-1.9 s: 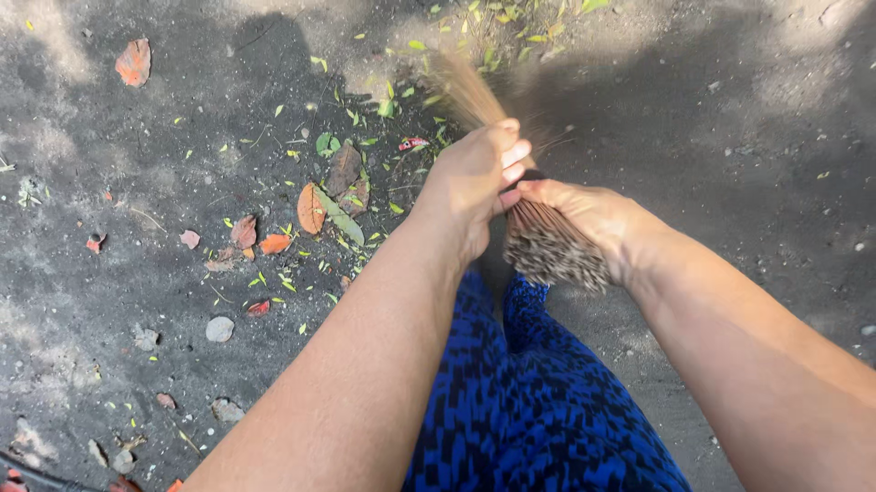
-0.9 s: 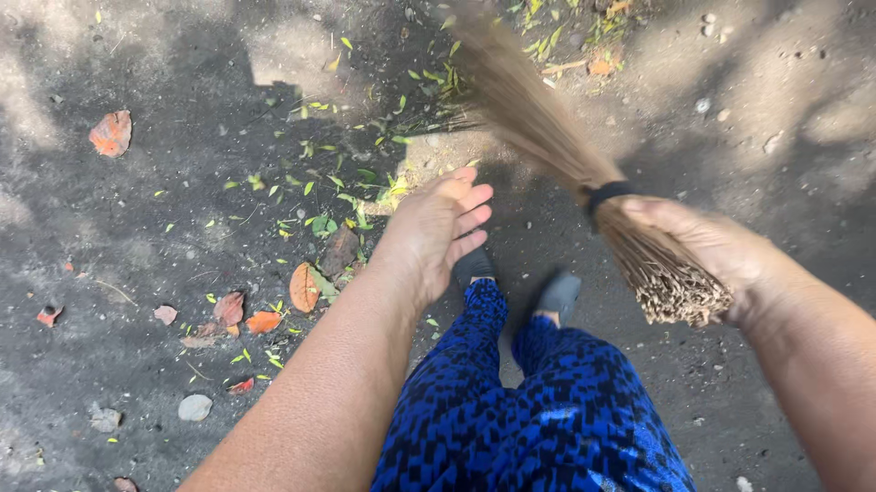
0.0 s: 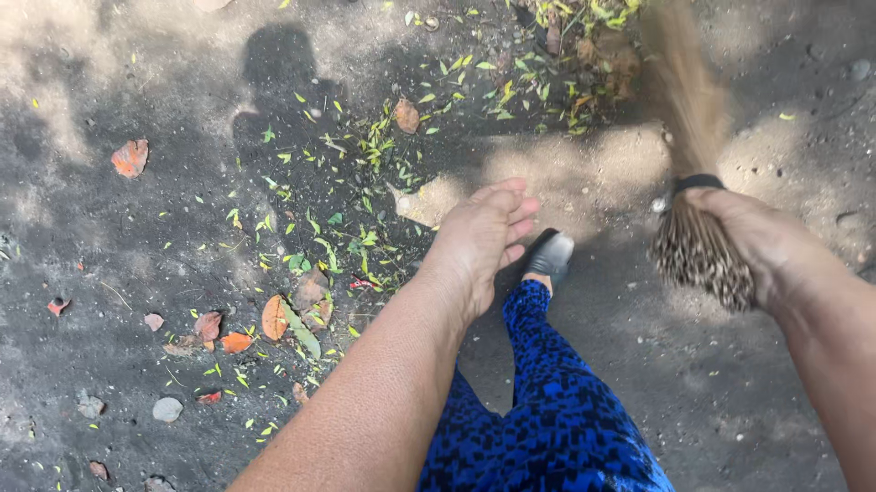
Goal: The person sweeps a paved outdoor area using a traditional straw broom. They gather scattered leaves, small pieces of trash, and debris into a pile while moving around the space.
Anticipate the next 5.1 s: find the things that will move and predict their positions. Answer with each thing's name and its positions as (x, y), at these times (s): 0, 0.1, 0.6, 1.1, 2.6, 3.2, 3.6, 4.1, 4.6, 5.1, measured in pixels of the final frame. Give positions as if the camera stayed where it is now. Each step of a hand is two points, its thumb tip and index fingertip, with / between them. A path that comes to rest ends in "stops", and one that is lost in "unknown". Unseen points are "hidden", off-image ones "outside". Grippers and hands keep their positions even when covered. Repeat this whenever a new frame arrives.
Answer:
straw broom: (695, 167) (710, 153) (631, 159) (616, 116) outside outside outside outside outside outside
left hand: (510, 193)/(522, 187) (523, 178)/(531, 174) (542, 137)/(548, 133) (573, 56)/(579, 64) outside outside outside outside outside outside
right hand: (692, 193)/(675, 207) (701, 171)/(692, 195) (682, 174)/(651, 202) (642, 131)/(627, 157) outside outside outside outside outside outside

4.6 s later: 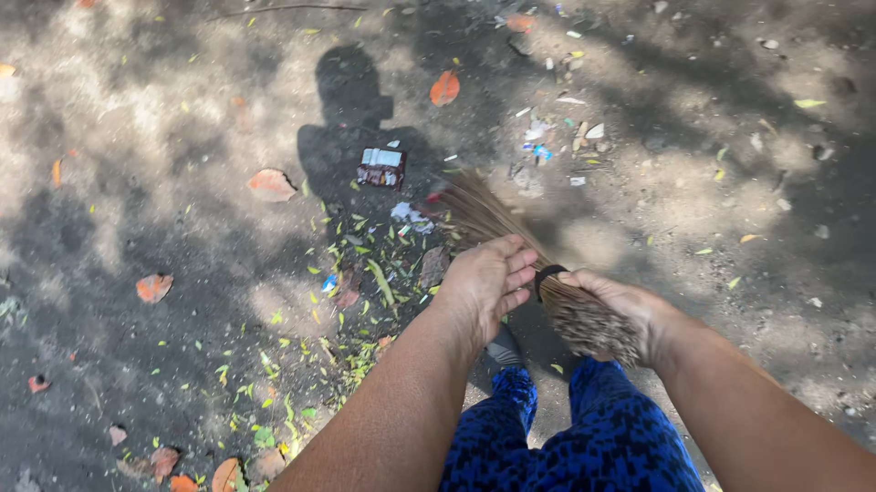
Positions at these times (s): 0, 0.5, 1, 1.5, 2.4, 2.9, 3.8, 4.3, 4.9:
straw broom: (542, 273) (862, 252) (869, 140) (792, 146) (701, 112) (680, 97) (525, 84) outside outside
red snack wrapper: (435, 198) (388, 168) stops
left hand: (511, 240)/(524, 239) (699, 188)/(696, 195) (824, 91)/(803, 109) (785, 95)/(771, 108) (706, 81)/(693, 92) (589, 42)/(591, 56) (486, 31)/(499, 54) outside outside
right hand: (567, 277)/(560, 303) (846, 272)/(834, 298) outside (817, 157)/(806, 196) (731, 106)/(706, 148) (680, 98)/(663, 124) (535, 87)/(532, 122) (783, 3)/(798, 41) outside

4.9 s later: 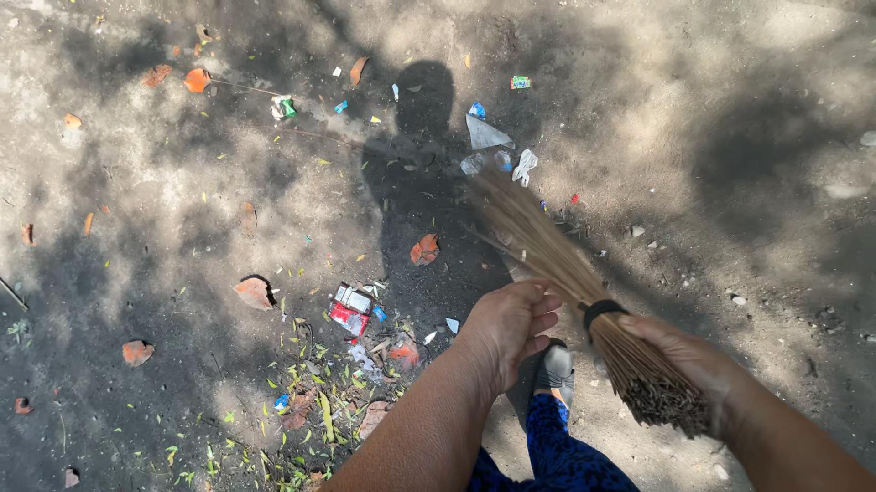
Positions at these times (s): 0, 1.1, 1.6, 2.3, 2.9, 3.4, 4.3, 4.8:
straw broom: (591, 301) (564, 241) (576, 195) (532, 139) (533, 96) (599, 51) (750, 15) (767, 7)
left hand: (534, 291)/(547, 286) (502, 237)/(513, 241) (467, 183)/(481, 197) (446, 142)/(454, 146) (463, 104)/(472, 108) (527, 35)/(536, 53) outside outside/(657, 6)
right hand: (627, 318)/(608, 344) (561, 245)/(556, 271) (574, 205)/(561, 230) (523, 148)/(537, 168) (531, 108)/(532, 127) (638, 44)/(605, 83) (809, 13)/(765, 93) (754, 13)/(746, 68)

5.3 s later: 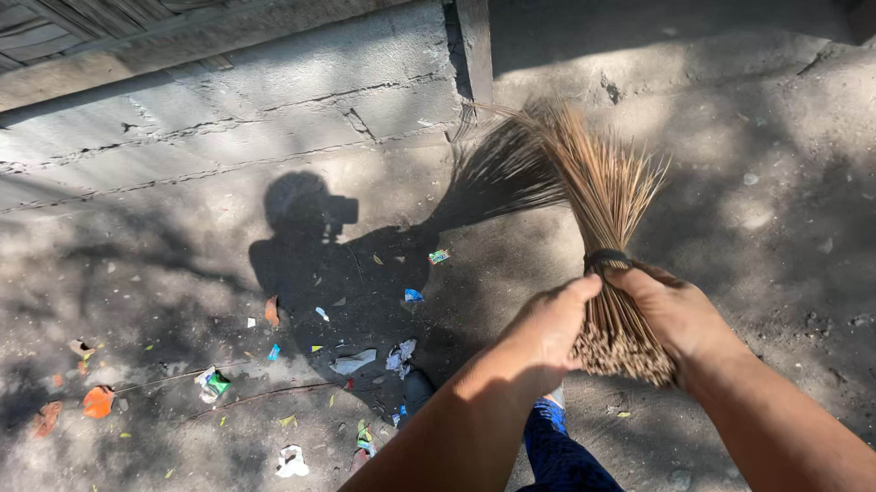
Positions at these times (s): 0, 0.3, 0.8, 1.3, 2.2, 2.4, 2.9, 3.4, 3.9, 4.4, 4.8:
straw broom: (608, 246) (468, 285) (532, 244) (354, 308) (369, 349) (314, 386) (360, 359) (329, 381) (292, 391) (224, 360) (214, 339)
left hand: (593, 282)/(606, 303) (452, 305)/(472, 323) (337, 309)/(366, 317) (270, 325)/(300, 326) (291, 331)/(317, 331) (293, 332)/(320, 332) (322, 345)/(347, 344) (307, 355)/(323, 363) (200, 376)/(228, 371) (142, 354)/(178, 343) (94, 345)/(148, 332)
right hand: (617, 273)/(606, 282) (464, 310)/(469, 325) (537, 263)/(537, 264) (376, 336)/(381, 356) (363, 374)/(374, 392) (322, 392)/(334, 390) (354, 383)/(353, 390) (319, 404)/(329, 396) (270, 418)/(303, 400) (232, 383)/(241, 386) (224, 354)/(226, 368)

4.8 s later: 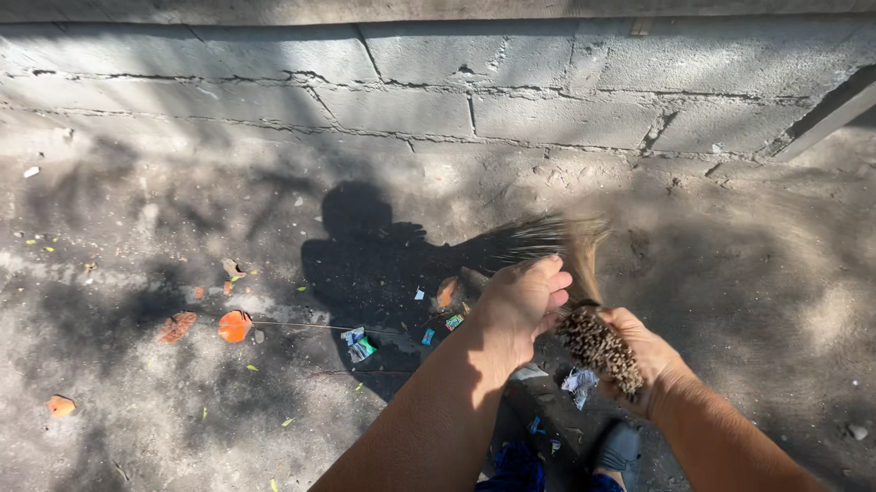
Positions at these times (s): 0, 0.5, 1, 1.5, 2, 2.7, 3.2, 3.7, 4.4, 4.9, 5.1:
straw broom: (586, 294) (806, 305) (655, 262) (465, 272) (416, 301) (444, 351) (638, 428) (601, 442) (462, 381) (334, 367) (325, 352)
translucent triangular plastic piece: (523, 369) (523, 369) (523, 369) (523, 369) (523, 369) (523, 369) (523, 369) (455, 374) (392, 377) (371, 340) (265, 347)
green and white wrapper: (359, 344) (359, 344) (359, 344) (359, 344) (359, 344) (359, 344) (359, 344) (359, 344) (359, 344) (274, 369) (233, 361)
left hand: (552, 258)/(559, 264) (619, 261)/(614, 268) (562, 302)/(571, 302) (413, 283)/(425, 285) (387, 281)/(398, 287) (436, 375)/(454, 375) (633, 434)/(647, 449) (609, 455)/(609, 440) (471, 384)/(489, 392) (345, 368)/(360, 364) (330, 354)/(350, 362)
right hand: (600, 312)/(592, 328) (773, 310)/(757, 326) (657, 269)/(656, 294) (468, 284)/(468, 285) (411, 314)/(414, 317) (449, 366)/(439, 372) (646, 444)/(617, 446) (637, 472)/(610, 472) (472, 396)/(460, 400) (354, 382)/(353, 378) (327, 357)/(328, 372)

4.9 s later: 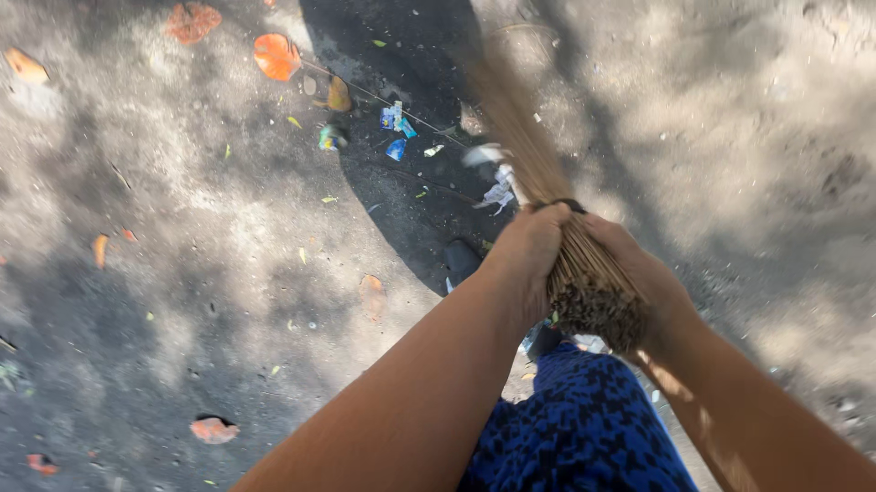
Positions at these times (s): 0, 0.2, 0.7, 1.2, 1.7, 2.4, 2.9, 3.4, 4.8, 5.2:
straw broom: (550, 198) (532, 168) (491, 161) (557, 172) (516, 135) (417, 80) outside outside (405, 157) (455, 166)
translucent triangular plastic piece: (482, 156) (321, 112) stops
green and white wrapper: (333, 137) (273, 102) stops
left hand: (562, 205)/(568, 204) (526, 172)/(546, 193) (511, 180)/(523, 170) (493, 156)/(508, 170) (487, 150)/(512, 162) (352, 75)/(388, 101) outside outside (388, 199)/(440, 135) (444, 276)/(487, 180)
right hand: (593, 234)/(567, 223) (540, 178)/(521, 197) (527, 223)/(505, 188) (555, 175)/(546, 191) (517, 155)/(499, 165) (413, 79)/(410, 100) outside outside (408, 119)/(415, 148) (438, 137)/(453, 170)

